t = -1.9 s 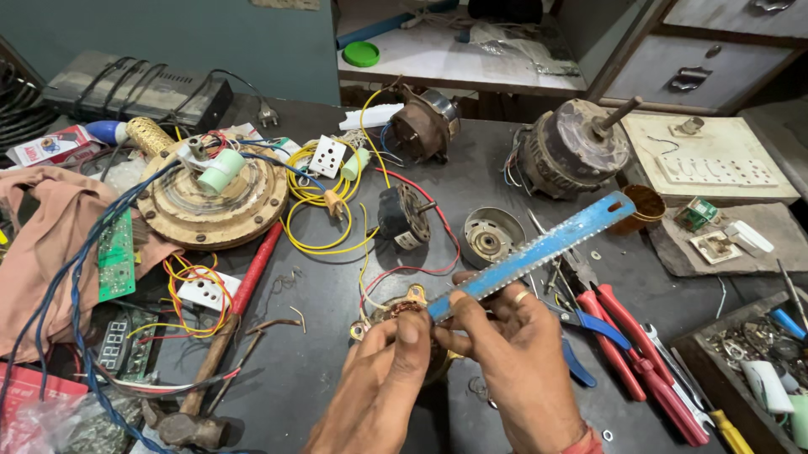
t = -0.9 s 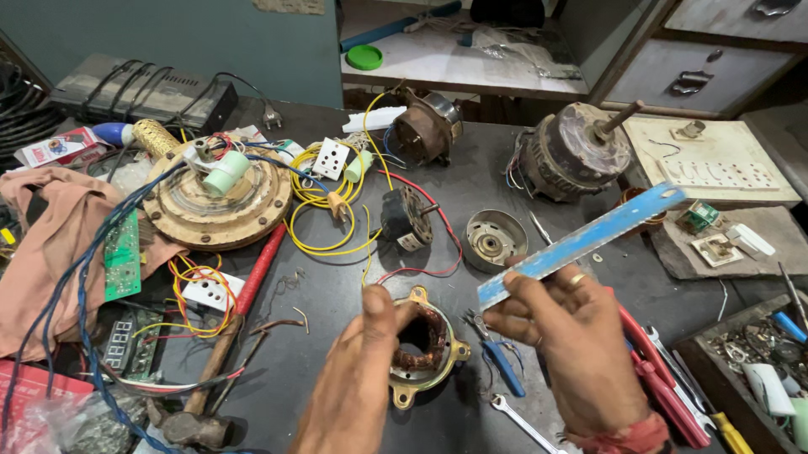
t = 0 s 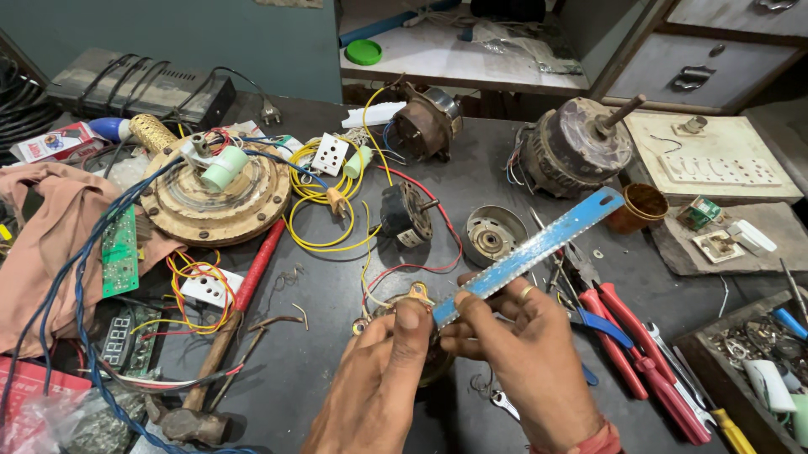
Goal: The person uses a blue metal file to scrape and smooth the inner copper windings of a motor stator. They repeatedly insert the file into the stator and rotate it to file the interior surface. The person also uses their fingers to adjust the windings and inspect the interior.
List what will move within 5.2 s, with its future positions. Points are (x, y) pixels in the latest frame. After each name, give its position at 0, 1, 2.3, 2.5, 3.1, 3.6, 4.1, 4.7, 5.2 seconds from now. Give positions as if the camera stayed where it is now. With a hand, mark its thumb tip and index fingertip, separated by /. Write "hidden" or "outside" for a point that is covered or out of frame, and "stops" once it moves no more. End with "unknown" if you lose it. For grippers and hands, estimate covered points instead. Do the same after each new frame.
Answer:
blue hacksaw blade (file): (528, 256) (535, 257) (493, 272) (493, 286) (556, 230) (522, 267) (544, 268) (524, 315) (565, 352)
left hand: (400, 312)/(436, 339) (418, 324)/(437, 329) (351, 269)/(356, 274) (355, 255)/(360, 262) (361, 283)/(404, 314) (365, 285)/(412, 324) (371, 292)/(427, 329) (346, 275)/(408, 321) (354, 283)/(414, 326)
right hand: (464, 298)/(460, 293) (482, 286)/(470, 280) (466, 305)/(449, 295) (484, 326)/(476, 324) (467, 320)/(458, 293) (445, 335)/(439, 310) (452, 329)/(446, 304) (469, 344)/(464, 325) (445, 350)/(439, 332)

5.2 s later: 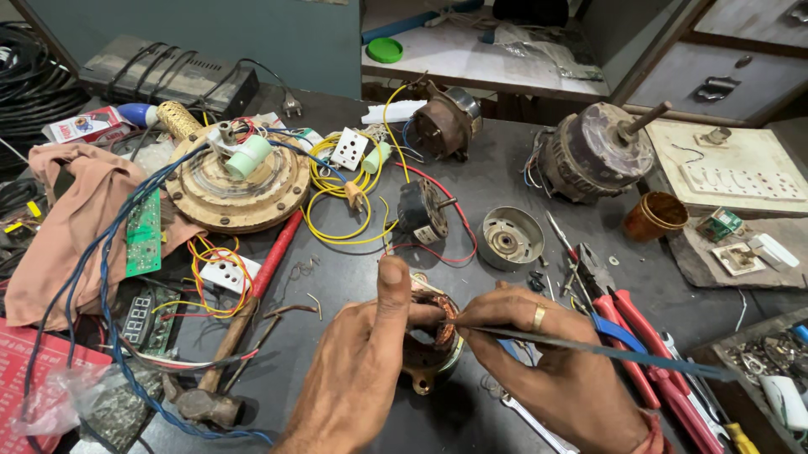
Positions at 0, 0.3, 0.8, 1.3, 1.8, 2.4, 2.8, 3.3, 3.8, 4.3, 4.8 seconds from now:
blue hacksaw blade (file): (591, 349) (580, 364) (610, 374) (568, 395) (550, 397) (543, 393) (603, 394) (557, 398) (542, 397) (544, 390) (592, 392)
left hand: (385, 270)/(435, 318) (395, 274)/(434, 311) (378, 263)/(437, 295) (385, 267)/(431, 312) (390, 270)/(431, 310) (401, 272)/(439, 309) (366, 257)/(424, 292) (397, 270)/(433, 312) (405, 275)/(436, 309) (387, 276)/(441, 299) (386, 269)/(430, 315)
right hand: (468, 342)/(463, 324) (465, 339)/(464, 319) (478, 329)/(479, 306) (470, 364)/(475, 344) (458, 352)/(461, 334) (459, 341)/(468, 324) (486, 346)/(493, 330) (458, 349)/(465, 331) (460, 345)/(470, 325) (463, 335)/(478, 319) (476, 368)/(478, 349)

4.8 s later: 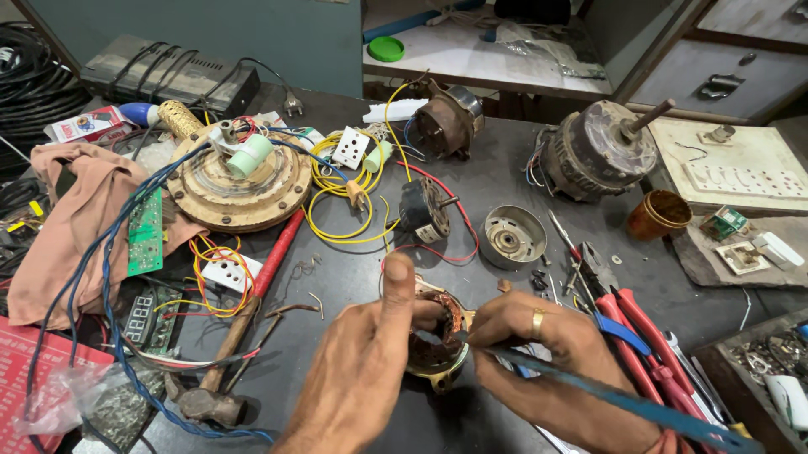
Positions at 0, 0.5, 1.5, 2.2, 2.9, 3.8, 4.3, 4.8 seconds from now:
blue hacksaw blade (file): (596, 390) (582, 396) (559, 315) (550, 305) (550, 305) (550, 305) (552, 322) (564, 315)
left hand: (389, 266)/(432, 313) (416, 282)/(436, 317) (452, 337)/(439, 315) (456, 337)/(451, 314) (458, 342)/(463, 316) (458, 328)/(456, 313) (455, 302)/(453, 298) (453, 302)/(443, 300)
right hand: (479, 366)/(481, 347) (466, 357)/(471, 334) (566, 329)/(591, 324) (474, 345)/(466, 338) (476, 339)/(467, 330) (478, 336)/(472, 329) (523, 324)/(567, 297) (552, 314)/(579, 293)

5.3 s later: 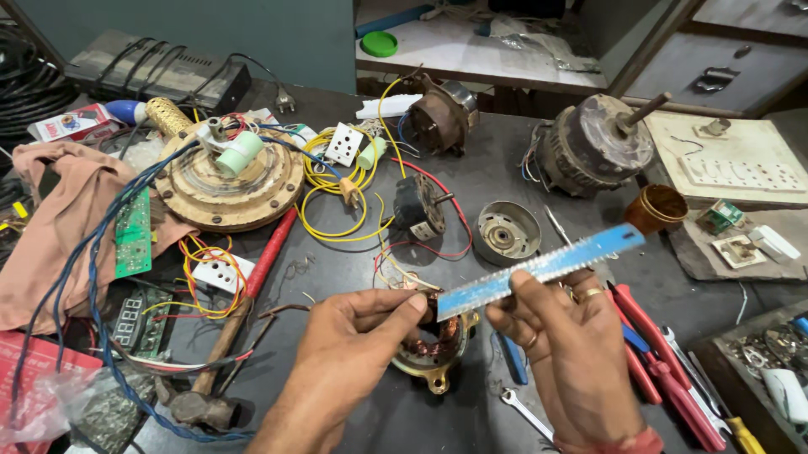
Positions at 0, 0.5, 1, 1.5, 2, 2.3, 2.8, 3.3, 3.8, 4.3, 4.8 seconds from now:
blue hacksaw blade (file): (540, 271) (565, 285) (564, 292) (562, 286) (571, 286) (675, 246) (568, 285) (562, 283) (594, 272) (514, 300) (466, 339)
motor stator with copper windings: (429, 337) (427, 342) (428, 343) (425, 339) (426, 341) (428, 332) (427, 328) (423, 328) (426, 328) (420, 324) (411, 316)
left hand: (418, 306)/(425, 305) (413, 303)/(427, 309) (395, 273)/(428, 305) (366, 257)/(407, 282) (375, 260)/(410, 289) (347, 245)/(400, 274) (486, 392)/(464, 325) (480, 377)/(464, 327) (460, 385)/(433, 387) (440, 386)/(401, 370) (364, 266)/(369, 284)
right hand: (529, 285)/(543, 269) (517, 294)/(539, 280) (485, 309)/(541, 272) (483, 305)/(508, 279) (488, 300)/(516, 271) (598, 257)/(608, 230) (525, 311)/(521, 307) (517, 306)/(509, 306) (562, 283)/(550, 283) (497, 319)/(485, 301) (461, 351)/(444, 337)

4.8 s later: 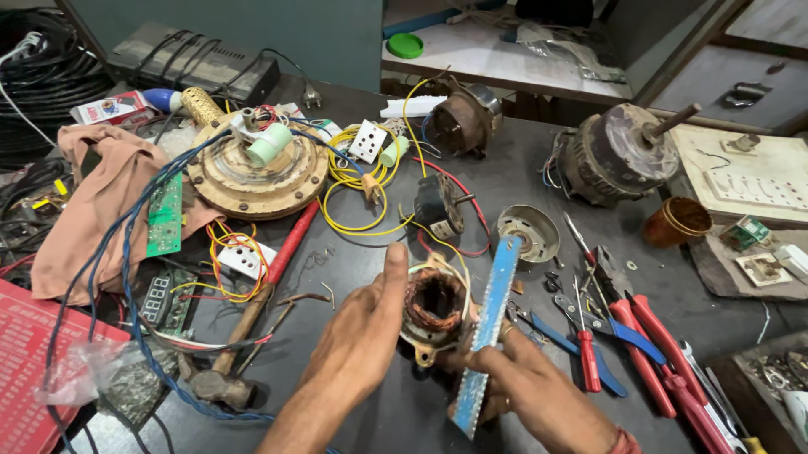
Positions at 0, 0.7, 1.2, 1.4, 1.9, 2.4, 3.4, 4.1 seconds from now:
blue hacksaw blade (file): (487, 333) (526, 273) (509, 274) (510, 274) (515, 272) stops
motor stator with copper windings: (433, 308) (428, 322) (427, 324) (427, 323) (434, 323) stops
left hand: (391, 255)/(390, 275) (367, 260)/(392, 337) (378, 259)/(397, 345) (378, 255)/(393, 320) (385, 265)/(379, 350) (376, 264)/(397, 338) (383, 259)/(398, 339) (388, 257)/(396, 330)
right hand: (480, 345)/(462, 331) (472, 305)/(470, 281) (455, 307)/(454, 290) (456, 307)/(456, 285) (457, 303)/(459, 281) (458, 303)/(459, 280) (455, 306)/(458, 282) (460, 301)/(461, 277)

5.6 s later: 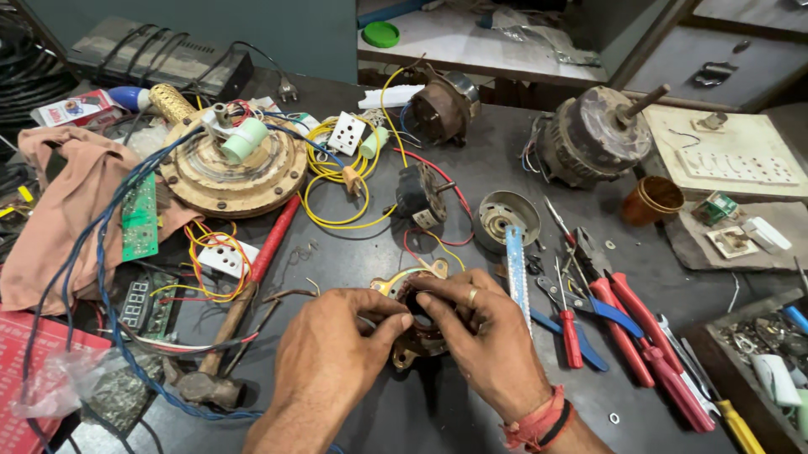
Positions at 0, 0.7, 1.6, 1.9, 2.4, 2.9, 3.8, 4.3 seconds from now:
left hand: (413, 319)/(395, 311) (405, 320)/(397, 305) (413, 309)/(399, 302) (410, 308)/(396, 308) (408, 304)/(408, 286) (410, 311)/(414, 291) (400, 318)/(407, 299) (398, 318)/(407, 299)
right hand: (426, 305)/(416, 284) (435, 316)/(429, 295) (413, 335)/(416, 314) (416, 328)/(416, 311) stops

